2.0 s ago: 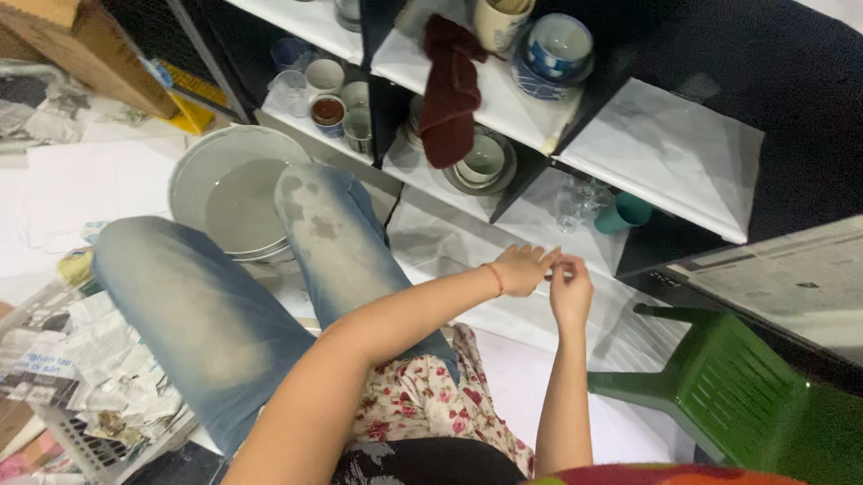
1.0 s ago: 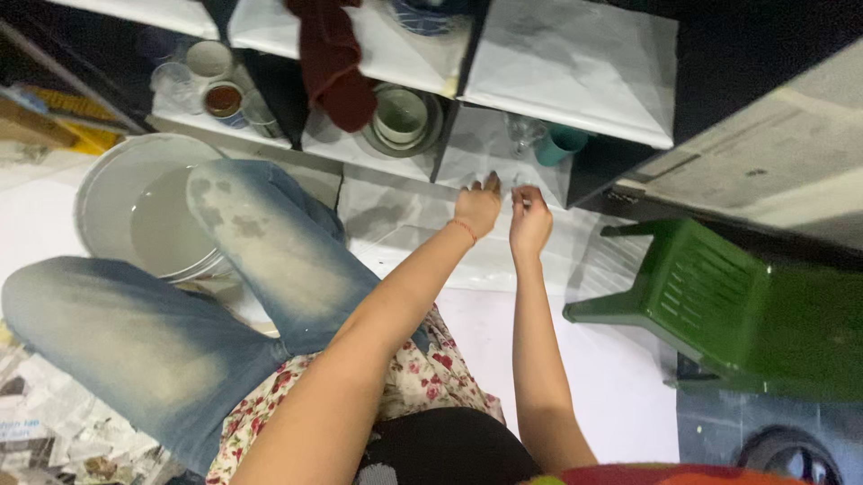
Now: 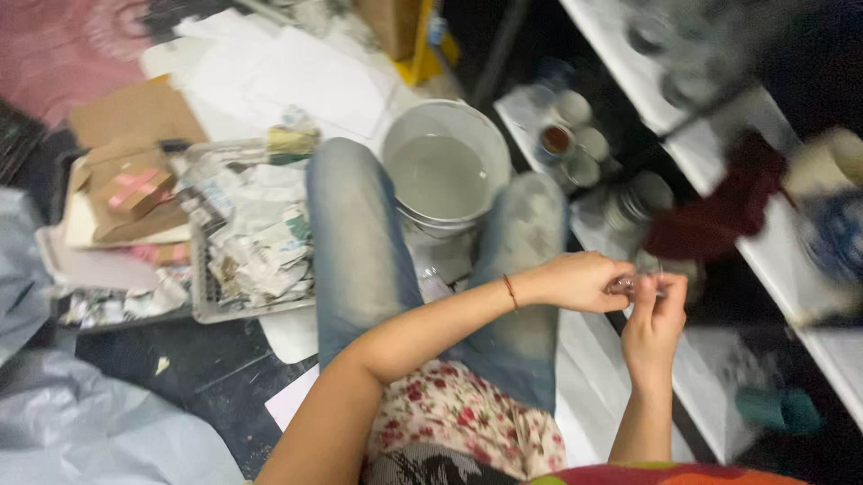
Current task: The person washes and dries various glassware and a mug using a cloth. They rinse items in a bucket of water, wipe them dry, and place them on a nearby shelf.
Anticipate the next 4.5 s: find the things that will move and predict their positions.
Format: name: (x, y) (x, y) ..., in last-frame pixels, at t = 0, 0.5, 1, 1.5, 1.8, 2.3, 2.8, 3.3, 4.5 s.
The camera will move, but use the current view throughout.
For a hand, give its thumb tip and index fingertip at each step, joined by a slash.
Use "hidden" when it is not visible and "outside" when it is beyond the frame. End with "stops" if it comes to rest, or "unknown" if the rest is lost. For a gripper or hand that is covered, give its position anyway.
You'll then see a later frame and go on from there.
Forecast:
small clear shot glass: (634, 286) (430, 152) (417, 175) (417, 182) (419, 177) (414, 178) (423, 185) (427, 182) (435, 170)
left hand: (627, 302)/(611, 292) (418, 142)/(422, 151) (409, 165)/(410, 166) (413, 182)/(418, 182) (415, 177)/(420, 178) (404, 170)/(407, 175) (415, 178)/(418, 177) (413, 166)/(411, 170) (438, 153)/(436, 161)
right hand: (647, 278)/(645, 282) (441, 138)/(441, 150) (437, 181)/(436, 194) (432, 189)/(424, 197) (422, 186)/(424, 183) (424, 191)/(421, 198) (429, 191)/(427, 201) (433, 184)/(439, 194) (441, 175)/(429, 177)

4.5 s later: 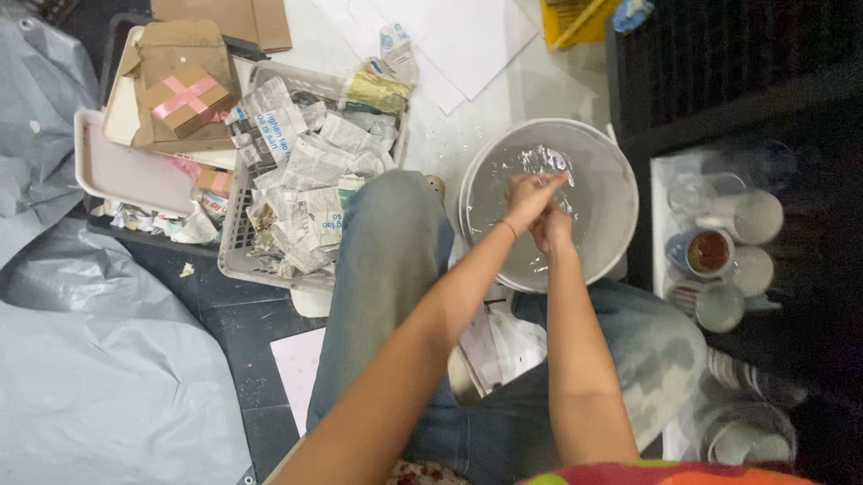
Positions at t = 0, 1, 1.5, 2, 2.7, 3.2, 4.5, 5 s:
small clear shot glass: (547, 199) (581, 221) (671, 272) outside outside (609, 256) hidden hidden
maroon cloth: outside outside outside outside outside (611, 276) (579, 253) (611, 232)
left hand: (563, 180)/(555, 182) (595, 217)/(599, 215) (686, 276)/(692, 254) outside outside (620, 227)/(618, 247) (597, 273)/(614, 232) (609, 197)/(604, 182)
right hand: (551, 196)/(535, 188) (566, 232)/(562, 227) (634, 385)/(640, 360) outside outside (666, 261)/(665, 268) (641, 212)/(641, 229) (723, 207)/(718, 224)

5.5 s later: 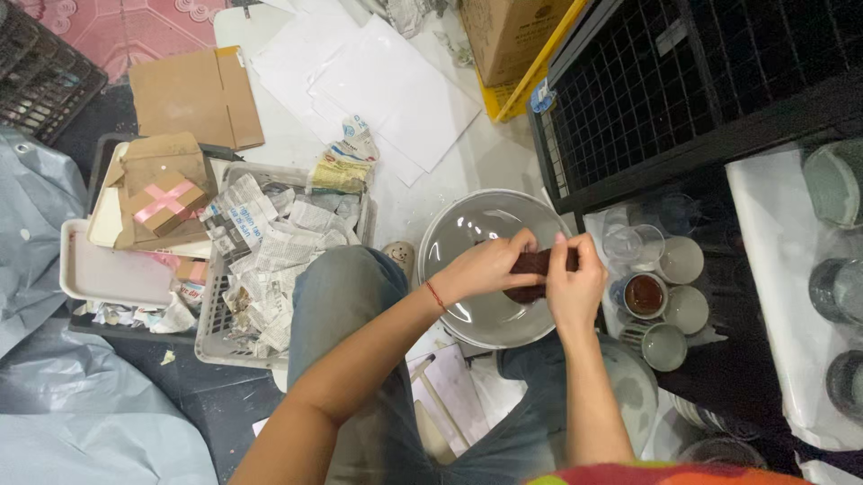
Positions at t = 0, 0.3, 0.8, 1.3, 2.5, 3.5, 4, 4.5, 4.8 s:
small clear shot glass: hidden hidden hidden hidden hidden (522, 220) (490, 211) hidden hidden
maroon cloth: (534, 271) (523, 278) (531, 263) (530, 277) (511, 251) (516, 260) (500, 253) (481, 259) (495, 246)
left hand: (538, 282)/(529, 247) (523, 291)/(529, 266) (514, 271)/(521, 235) (518, 278)/(531, 247) (516, 270)/(522, 229) (518, 242)/(516, 207) (501, 217)/(499, 195) (474, 199)/(475, 208) (474, 198)/(478, 209)
right hand: (560, 239)/(562, 255) (526, 250)/(533, 255) (546, 259)/(532, 252) (532, 272)/(529, 259) (517, 245)/(523, 242) (558, 236)/(535, 228) (530, 242)/(513, 229) (479, 282)/(481, 271) (489, 275)/(493, 262)

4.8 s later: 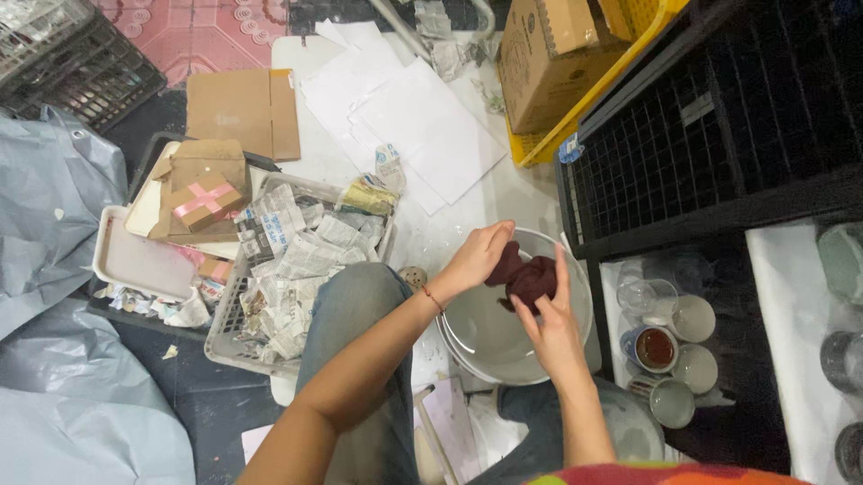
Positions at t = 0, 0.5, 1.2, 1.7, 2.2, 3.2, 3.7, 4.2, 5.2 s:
small clear shot glass: hidden hidden (532, 279) (536, 251) (560, 271) (632, 365) outside outside outside
maroon cloth: (523, 273) (535, 275) (530, 276) (535, 272) (583, 277) (646, 411) (677, 426) (732, 356) (752, 333)
left hand: (507, 226)/(508, 238) (504, 215)/(506, 229) (517, 272)/(524, 284) (494, 240)/(503, 256) (533, 258)/(532, 269) (607, 380)/(595, 375) outside outside outside
right hand: (514, 301)/(519, 289) (544, 290)/(557, 276) (509, 294)/(546, 268) (546, 262)/(560, 261) (573, 272)/(605, 263) (688, 386)/(693, 381) (688, 390)/(742, 409) (750, 316)/(851, 297) (801, 281)/outside

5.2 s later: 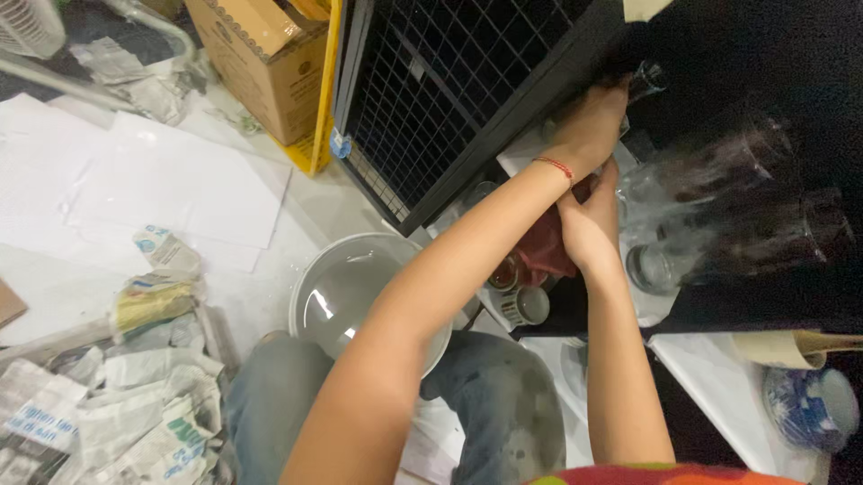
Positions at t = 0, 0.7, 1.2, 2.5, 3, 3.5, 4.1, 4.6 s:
small clear shot glass: hidden hidden hidden hidden hidden outside outside (523, 424)
maroon cloth: (546, 242) outside outside (831, 483) stops
left hand: (610, 116)/(626, 85) (600, 471)/(590, 407) (789, 384)/(781, 314) outside/(683, 478) unknown
right hand: (555, 176)/(600, 138) outside/(622, 417) (810, 455)/(858, 440) outside unknown

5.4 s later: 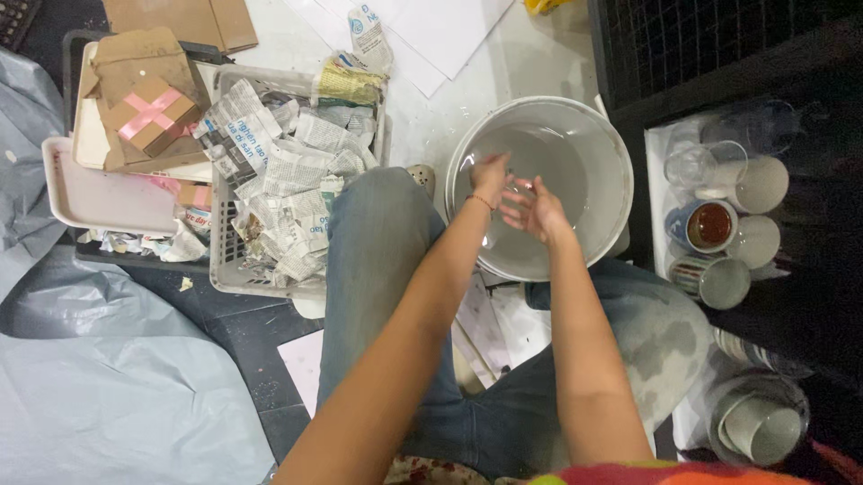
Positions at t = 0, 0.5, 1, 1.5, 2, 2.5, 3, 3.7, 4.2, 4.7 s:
small clear shot glass: (511, 185) (499, 195) (498, 187) (513, 189) (524, 210) (523, 203) (532, 204) (527, 210) (542, 190) (806, 388)
left hand: (508, 150)/(505, 151) (492, 152)/(499, 157) (489, 146)/(493, 153) (497, 160)/(506, 164) (536, 193)/(534, 191) (512, 195)/(513, 195) (535, 184)/(523, 195) (547, 194)/(548, 201) (551, 187)/(530, 159) (791, 399)/outside
right hand: (539, 177)/(514, 182) (509, 190)/(496, 191) (501, 203)/(493, 172) (515, 192)/(522, 185) (528, 195)/(523, 209) (524, 216)/(527, 215) (541, 186)/(536, 199) (542, 214)/(538, 198) (588, 287)/(585, 257) outside

